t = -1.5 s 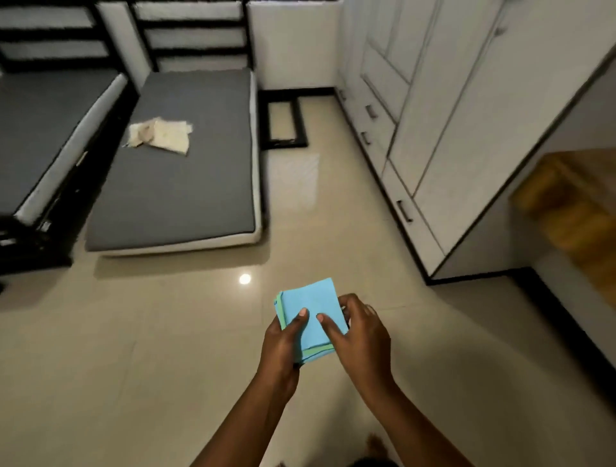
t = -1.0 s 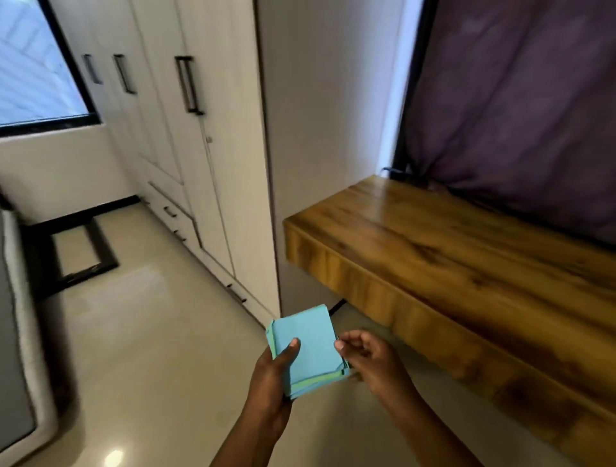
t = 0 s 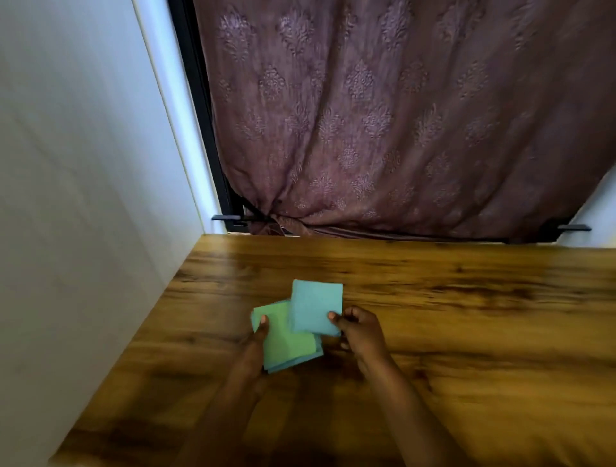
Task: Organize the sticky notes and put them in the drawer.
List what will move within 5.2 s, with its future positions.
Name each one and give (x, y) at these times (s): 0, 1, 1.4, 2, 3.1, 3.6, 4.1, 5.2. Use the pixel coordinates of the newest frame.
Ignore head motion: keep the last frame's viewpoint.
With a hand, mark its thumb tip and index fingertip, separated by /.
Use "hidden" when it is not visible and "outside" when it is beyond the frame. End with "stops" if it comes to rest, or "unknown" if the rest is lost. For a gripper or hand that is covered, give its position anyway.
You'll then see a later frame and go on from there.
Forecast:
green sticky note: (284, 334) (390, 311) stops
blue sticky note: hidden (327, 334) (377, 330) (470, 305) stops
green sticky note: hidden hidden hidden (400, 334) (342, 386) stops
blue sticky note: hidden hidden hidden hidden (321, 405) (437, 382) stops
green sticky note: hidden hidden hidden hidden hidden (367, 393) (521, 374) (531, 387)
blue sticky note: hidden hidden hidden hidden hidden hidden (453, 399) (607, 386)
left hand: (267, 316)/(281, 321) (319, 318)/(315, 321) (370, 318)/(361, 317) (395, 322)/(391, 321) (310, 404)/(306, 394) (364, 381)/(355, 377) (447, 374)/(432, 372) (551, 447)/(522, 422)
right hand: (328, 313)/(334, 319) (393, 307)/(411, 298) (385, 324)/(406, 326) (476, 305)/(485, 306) (335, 398)/(345, 391) (451, 371)/(463, 369) (540, 379)/(548, 383) outside

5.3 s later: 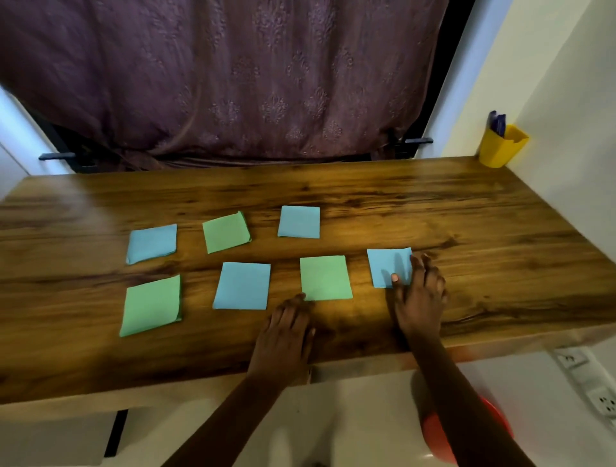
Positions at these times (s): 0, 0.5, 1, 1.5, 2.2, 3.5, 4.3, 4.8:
wooden desk drawer: (135, 396) (135, 396) (22, 440) (75, 427) (60, 457) outside (162, 432) (162, 432)
left hand: (313, 329)/(307, 310) (95, 448)/(112, 410) (19, 420)/(73, 407) outside/(75, 409) outside/(64, 429) outside (81, 289)/(79, 266) (82, 289)/(78, 264)
right hand: (396, 273)/(414, 258) (156, 424)/(167, 386) (188, 402)/(168, 401) (198, 404)/(177, 404) (107, 450)/(131, 421) outside (154, 252)/(162, 225) (151, 256)/(156, 219)

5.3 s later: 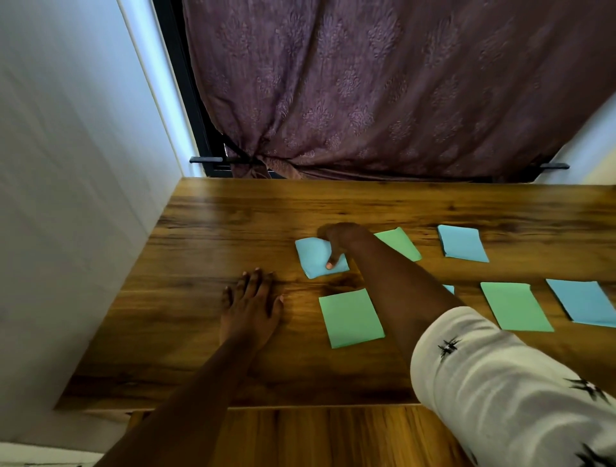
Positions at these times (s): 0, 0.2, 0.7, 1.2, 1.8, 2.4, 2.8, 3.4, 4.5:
blue sticky note: (321, 256) (322, 255) (325, 258) (310, 363) (285, 363) (320, 348) (369, 365) (382, 362) (409, 375)
green sticky note: (351, 318) (351, 318) (351, 318) (351, 318) (351, 320) (372, 342) (409, 390) (421, 372) hidden
blue sticky note: (449, 289) (449, 289) (449, 289) (449, 289) (449, 289) (449, 289) (449, 289) (437, 307) (412, 334)
left hand: (279, 294)/(268, 267) (280, 294)/(269, 268) (280, 265)/(271, 267) (305, 345)/(309, 339) (280, 346)/(276, 342) (315, 333)/(308, 330) (367, 346)/(360, 333) (378, 345)/(367, 341) (402, 357)/(382, 334)
right hand: (328, 262)/(324, 236) (328, 271)/(326, 232) (339, 264)/(345, 227) (334, 356)/(340, 299) (352, 334)/(358, 287) (382, 319)/(376, 304) (393, 339)/(382, 328) (433, 326)/(439, 274) (442, 350)/(434, 338)

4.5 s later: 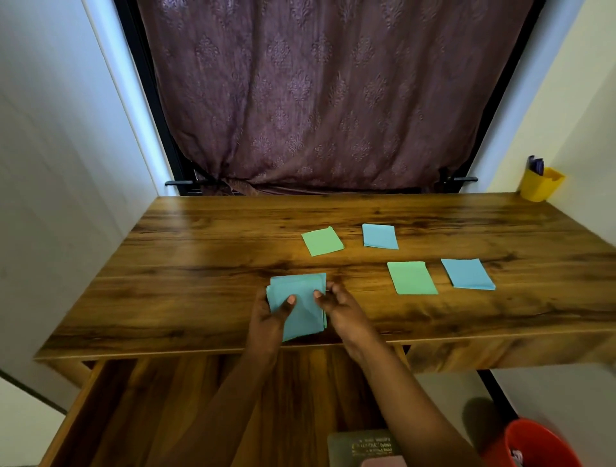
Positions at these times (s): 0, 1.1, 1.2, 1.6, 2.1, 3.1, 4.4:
blue sticky note: (297, 307) (303, 291) (295, 287) (218, 319) (157, 402) (140, 379) (148, 380)
left hand: (293, 296)/(284, 284) (278, 296)/(279, 286) (271, 294)/(273, 283) (191, 328)/(194, 316) (77, 423)/(79, 387) (65, 450)/(70, 401) (298, 267)/(291, 253)
right hand: (318, 286)/(316, 281) (323, 291)/(323, 285) (318, 288)/(318, 280) (245, 318)/(244, 308) (177, 402)/(183, 399) (170, 375)/(165, 370) (328, 241)/(337, 222)

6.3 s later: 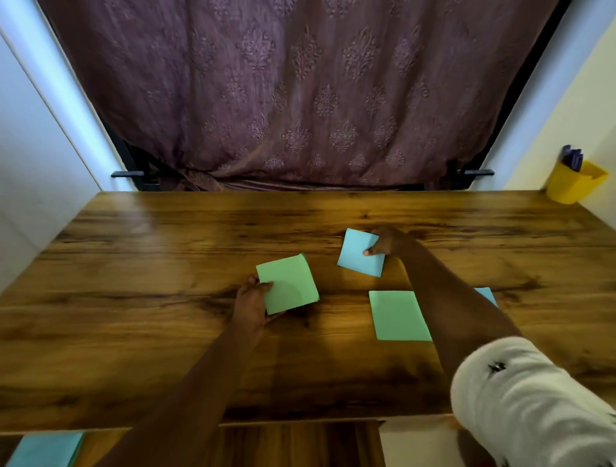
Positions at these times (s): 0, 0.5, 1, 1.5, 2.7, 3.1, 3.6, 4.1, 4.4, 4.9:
green sticky note: (288, 283) (259, 304) (194, 297) (236, 289) hidden hidden hidden hidden hidden hidden
blue sticky note: (362, 252) (298, 305) (231, 323) (222, 331) outside outside (115, 438) (112, 446) stops
left hand: (272, 284)/(267, 275) (249, 298)/(255, 293) (206, 315)/(215, 309) (192, 322)/(202, 307) outside outside outside outside (241, 402)/(238, 356) (354, 335)/(338, 307)
right hand: (363, 253)/(367, 238) (303, 290)/(307, 275) (237, 303)/(248, 273) (257, 313)/(260, 304) (131, 463)/(128, 458) outside (144, 435)/(144, 438) (154, 454)/(136, 464) (346, 367)/(341, 369) (403, 329)/(400, 286)

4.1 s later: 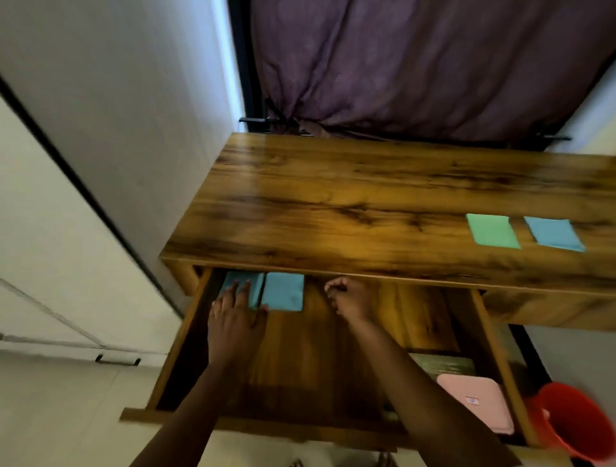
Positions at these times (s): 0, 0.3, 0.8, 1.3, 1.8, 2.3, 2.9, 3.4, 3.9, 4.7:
green sticky note: (493, 230) (493, 230) (487, 234) (501, 230) (490, 230) (481, 231) (476, 207) (492, 217) hidden hidden
blue sticky note: (554, 234) (554, 234) (554, 234) (554, 234) (546, 242) (529, 235) (480, 232) (476, 229) (458, 225) (251, 334)
left hand: (266, 303)/(245, 281) (396, 258)/(387, 234) (459, 239)/(443, 222) (503, 223)/(491, 218) (493, 222)/(479, 220) (481, 222)/(470, 224) (486, 220)/(474, 218) (468, 227)/(459, 221) (445, 228)/(440, 217) (197, 363)/(187, 329)
right hand: (328, 291)/(323, 290) (467, 246)/(464, 245) (495, 240)/(492, 213) (518, 218)/(509, 215) (549, 243)/(546, 218) (550, 221)/(549, 219) (507, 216)/(513, 213) (510, 226)/(511, 221) (491, 225)/(493, 220) (269, 333)/(270, 331)

